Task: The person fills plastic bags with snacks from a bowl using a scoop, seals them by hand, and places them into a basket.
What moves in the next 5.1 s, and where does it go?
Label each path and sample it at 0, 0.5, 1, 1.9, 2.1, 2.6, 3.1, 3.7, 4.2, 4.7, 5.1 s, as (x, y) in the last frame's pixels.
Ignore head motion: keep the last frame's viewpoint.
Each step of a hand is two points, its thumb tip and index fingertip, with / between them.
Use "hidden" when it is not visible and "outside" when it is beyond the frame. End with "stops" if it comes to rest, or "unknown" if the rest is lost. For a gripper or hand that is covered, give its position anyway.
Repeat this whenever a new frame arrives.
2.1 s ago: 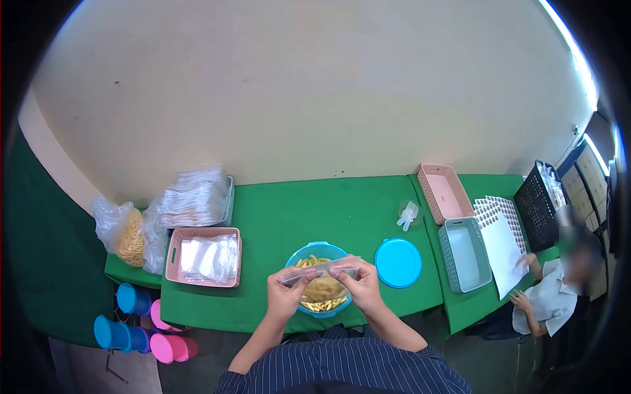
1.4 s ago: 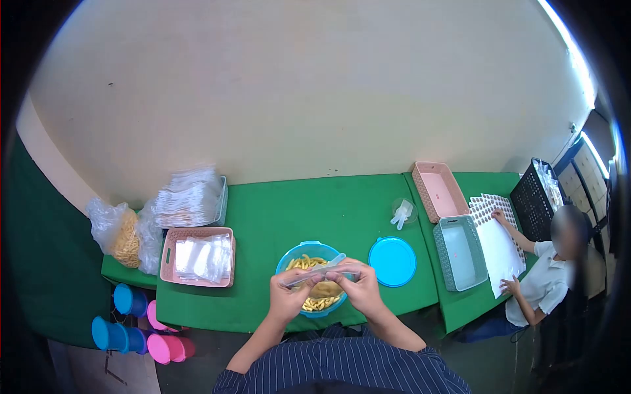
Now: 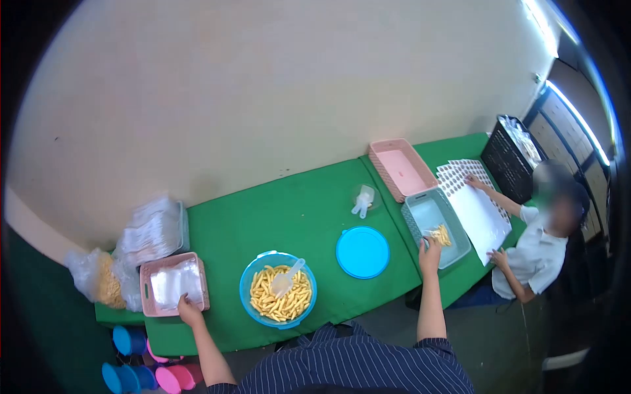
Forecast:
clear zip bag with yellow snacks: (439, 235) (422, 316) (422, 316) (422, 316) (422, 316) (422, 316) (422, 316) hidden hidden hidden hidden
clear zip bag: (187, 284) (175, 277) (260, 289) (236, 303) (245, 303) (230, 319) (213, 317) (219, 284) (236, 275) stops
translucent plastic scoop: (284, 281) (284, 281) (284, 281) (284, 281) (284, 281) (284, 281) (284, 281) (292, 286) (296, 302) (290, 311) (286, 303)
left hand: (191, 303)/(185, 295) (173, 289)/(168, 289) (253, 302)/(236, 281) (293, 324)/(264, 285) (282, 322)/(247, 286) (243, 325)/(217, 307) (213, 326)/(181, 285) (234, 289)/(202, 271) (250, 275)/(230, 257) stops
right hand: (423, 242)/(426, 238) (393, 233)/(392, 228) (287, 299)/(284, 294) (277, 308)/(278, 307) (279, 296)/(280, 299) (249, 332)/(242, 280) (232, 329)/(225, 298) (301, 291)/(299, 284) (302, 300)/(307, 299) (286, 310)/(299, 308) (284, 303)/(294, 304)

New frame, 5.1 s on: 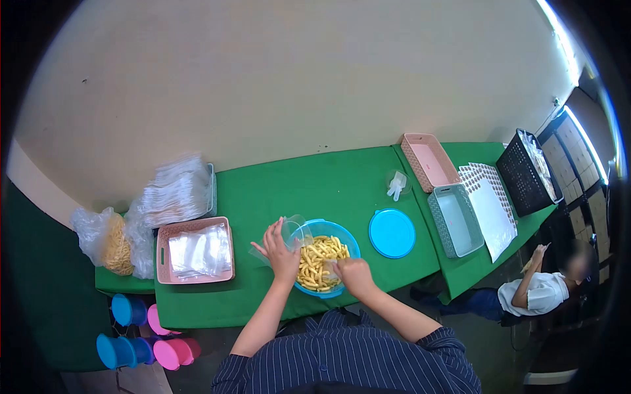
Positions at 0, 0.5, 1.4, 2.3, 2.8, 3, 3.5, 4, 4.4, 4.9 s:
translucent plastic scoop: (332, 271) (325, 242) (330, 245) (337, 242) (308, 242) (337, 225) (321, 243) (322, 247) stops
left hand: (297, 241)/(281, 220) (297, 241)/(281, 220) (299, 244)/(281, 220) (299, 244)/(281, 221) (311, 251)/(292, 225) (309, 250)/(287, 223) (305, 246)/(283, 221) (304, 246)/(281, 221) unknown
right hand: (331, 271)/(341, 272) (336, 248)/(337, 245) (332, 236)/(329, 238) (367, 242)/(363, 242) (318, 238)/(318, 233) (344, 227)/(346, 222) (335, 251)/(334, 250) (326, 253)/(329, 255) (325, 243)/(325, 244) (342, 242)/(336, 244)

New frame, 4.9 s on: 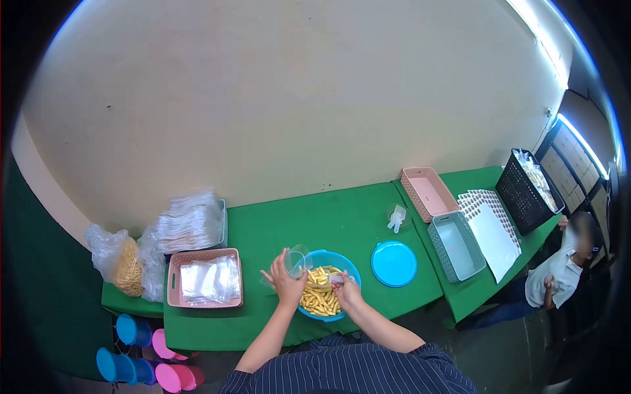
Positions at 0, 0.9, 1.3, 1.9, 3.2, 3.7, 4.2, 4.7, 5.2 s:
clear zip bag: (292, 265) (287, 268) (287, 269) (247, 261) (256, 285) (287, 277) stops
translucent plastic scoop: (324, 279) (326, 263) (312, 261) (329, 278) (320, 270) (324, 267) (315, 282) (315, 288) (319, 267)
left hand: (307, 272)/(286, 251) (311, 274)/(294, 252) (312, 276)/(294, 253) (238, 263)/(203, 242) (269, 286)/(227, 266) (300, 283)/(269, 275) (296, 282)/(269, 273) (294, 283)/(275, 267) (296, 284)/(272, 271)
right hand: (344, 271)/(339, 273) (353, 254)/(348, 256) (320, 258)/(321, 256) (341, 268)/(339, 269) (333, 278)/(330, 274) (337, 279)/(334, 276) (329, 291)/(328, 289) (320, 290)/(325, 290) (326, 263)/(327, 263)

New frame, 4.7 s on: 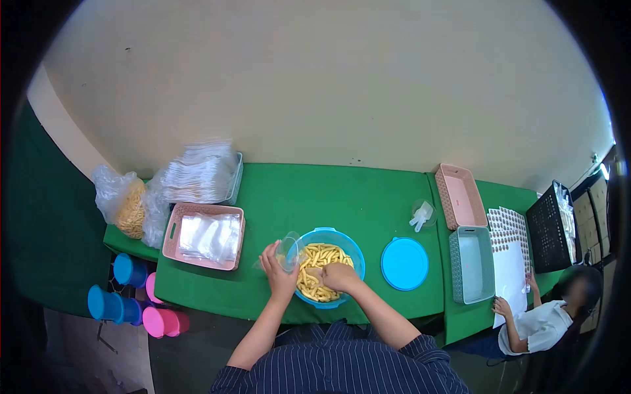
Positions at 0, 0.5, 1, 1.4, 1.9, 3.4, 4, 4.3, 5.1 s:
clear zip bag: (283, 253) (284, 258) (283, 257) (284, 255) (285, 255) (285, 254) (287, 254) (298, 261) (263, 264)
translucent plastic scoop: (314, 273) (324, 252) (321, 249) (316, 251) (320, 249) (323, 256) (339, 262) (347, 253) (339, 274)
left hand: (293, 264)/(275, 243) (294, 265)/(271, 247) (293, 265)/(267, 246) (291, 265)/(269, 244) (292, 264)/(270, 244) (294, 262)/(273, 242) (298, 262)/(275, 240) (318, 273)/(298, 242) (226, 265)/(217, 220)
right hand: (320, 276)/(325, 277) (333, 249)/(335, 249) (327, 244)/(329, 243) (325, 256)/(321, 252) (334, 254)/(331, 248) (346, 250)/(340, 249) (371, 262)/(363, 261) (386, 251)/(377, 247) (337, 265)/(342, 252)

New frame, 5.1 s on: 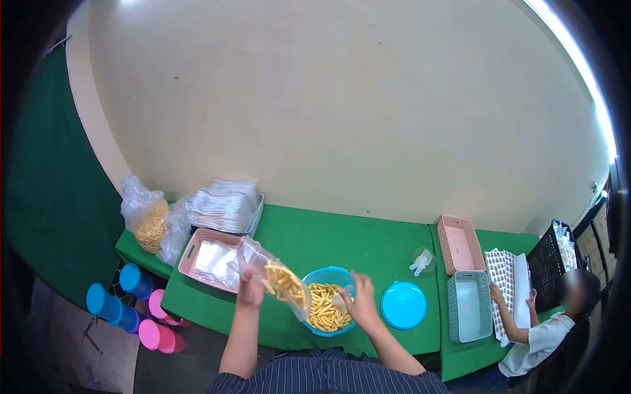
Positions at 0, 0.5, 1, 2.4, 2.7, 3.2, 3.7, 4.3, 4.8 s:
clear zip bag: (278, 281) (273, 273) (264, 265) (267, 304) (270, 306) (283, 298) (338, 293) (434, 282) (429, 269)
translucent plastic scoop: (341, 301) (339, 285) stops
left hand: (249, 273)/(244, 241) (291, 278)/(248, 250) (286, 289)/(285, 269) (291, 302)/(289, 289) (294, 298)/(295, 294) (280, 284)/(283, 275) (321, 308)/(325, 295) (327, 283)/(331, 275) (356, 293)/(360, 287)
right hand: (340, 293)/(345, 282) (298, 302)/(304, 273) (316, 289)/(319, 269) (302, 306)/(305, 298) (305, 304)/(304, 300) (322, 295)/(316, 283) (330, 296)/(349, 280) (394, 290)/(383, 287) (367, 287)/(390, 265)

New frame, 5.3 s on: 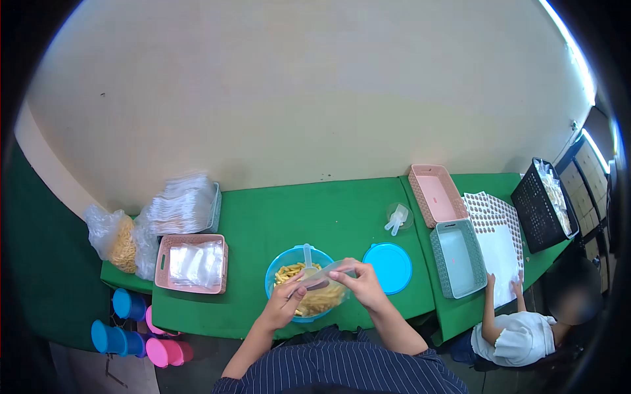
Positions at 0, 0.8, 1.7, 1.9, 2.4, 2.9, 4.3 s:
clear zip bag: (320, 291) hidden (425, 246) (425, 246) (425, 246) (425, 246) hidden
empty clear zip bag: hidden (202, 264) (270, 267) (291, 284) (282, 283) (280, 271) (285, 293)
left hand: (306, 287)/(316, 278) (214, 286)/(204, 272) (248, 276)/(243, 269) (278, 284)/(265, 262) (282, 297)/(280, 293) (298, 295)/(300, 294) (289, 303)/(242, 265)
right hand: (331, 278)/(331, 277) (478, 247)/(480, 248) (325, 263)/(322, 249) (304, 288)/(301, 282) (306, 298)/(306, 269) (317, 284)/(308, 280) (304, 319)/(296, 280)

